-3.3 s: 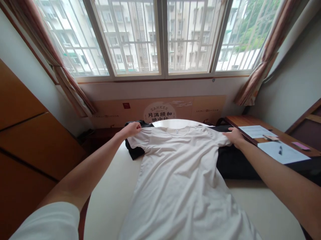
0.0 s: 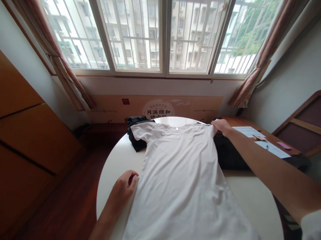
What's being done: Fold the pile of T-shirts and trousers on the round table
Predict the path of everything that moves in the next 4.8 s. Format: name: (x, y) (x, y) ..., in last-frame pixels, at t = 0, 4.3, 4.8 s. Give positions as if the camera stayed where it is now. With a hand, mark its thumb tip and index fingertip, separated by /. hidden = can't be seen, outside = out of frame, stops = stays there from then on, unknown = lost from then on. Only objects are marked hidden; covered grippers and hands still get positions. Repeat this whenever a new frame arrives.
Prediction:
white T-shirt: (182, 177) (182, 192) (184, 188)
left hand: (137, 176)/(139, 179) (192, 167)/(184, 159) outside/(197, 208)
right hand: (207, 122)/(209, 123) outside unknown

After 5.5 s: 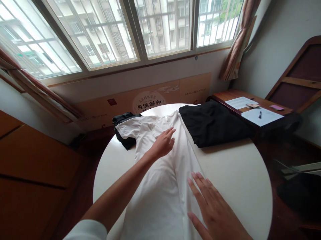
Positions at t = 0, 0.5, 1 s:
white T-shirt: (163, 170) (173, 155) (174, 158)
left hand: (174, 139)/(176, 130) (176, 118)/(176, 113) (181, 119)/(178, 113)
right hand: (194, 208)/(190, 183) (196, 201)/(191, 182) (187, 221)/(183, 197)

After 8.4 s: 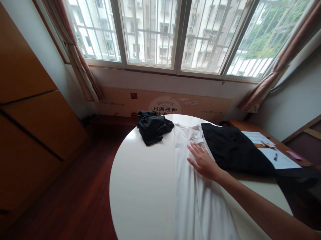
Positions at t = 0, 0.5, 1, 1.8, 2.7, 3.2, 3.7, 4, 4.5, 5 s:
white T-shirt: (197, 183) (219, 187) (245, 190) (203, 150) (231, 177) (300, 161) (277, 132) (263, 132) (256, 140) (256, 140)
black Nike T-shirt: (153, 129) (153, 129) (153, 129) (153, 129) (153, 129) (153, 129) (153, 129) (153, 129) (153, 129) (171, 137)

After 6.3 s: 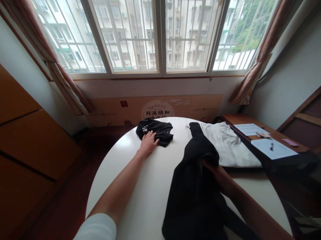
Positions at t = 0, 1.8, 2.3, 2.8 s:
black Nike T-shirt: (196, 190) (177, 188) (188, 174) (182, 189)
left hand: (159, 139)/(156, 133) (117, 130)/(118, 130) (142, 88)/(141, 92) (213, 154)/(209, 155)
right hand: (202, 158)/(195, 159) (249, 168)/(244, 164) (266, 170)/(262, 155) (223, 181)/(225, 149)

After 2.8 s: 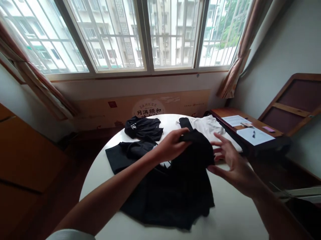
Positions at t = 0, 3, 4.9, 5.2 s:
black Nike T-shirt: (168, 180) hidden (158, 178) (162, 179)

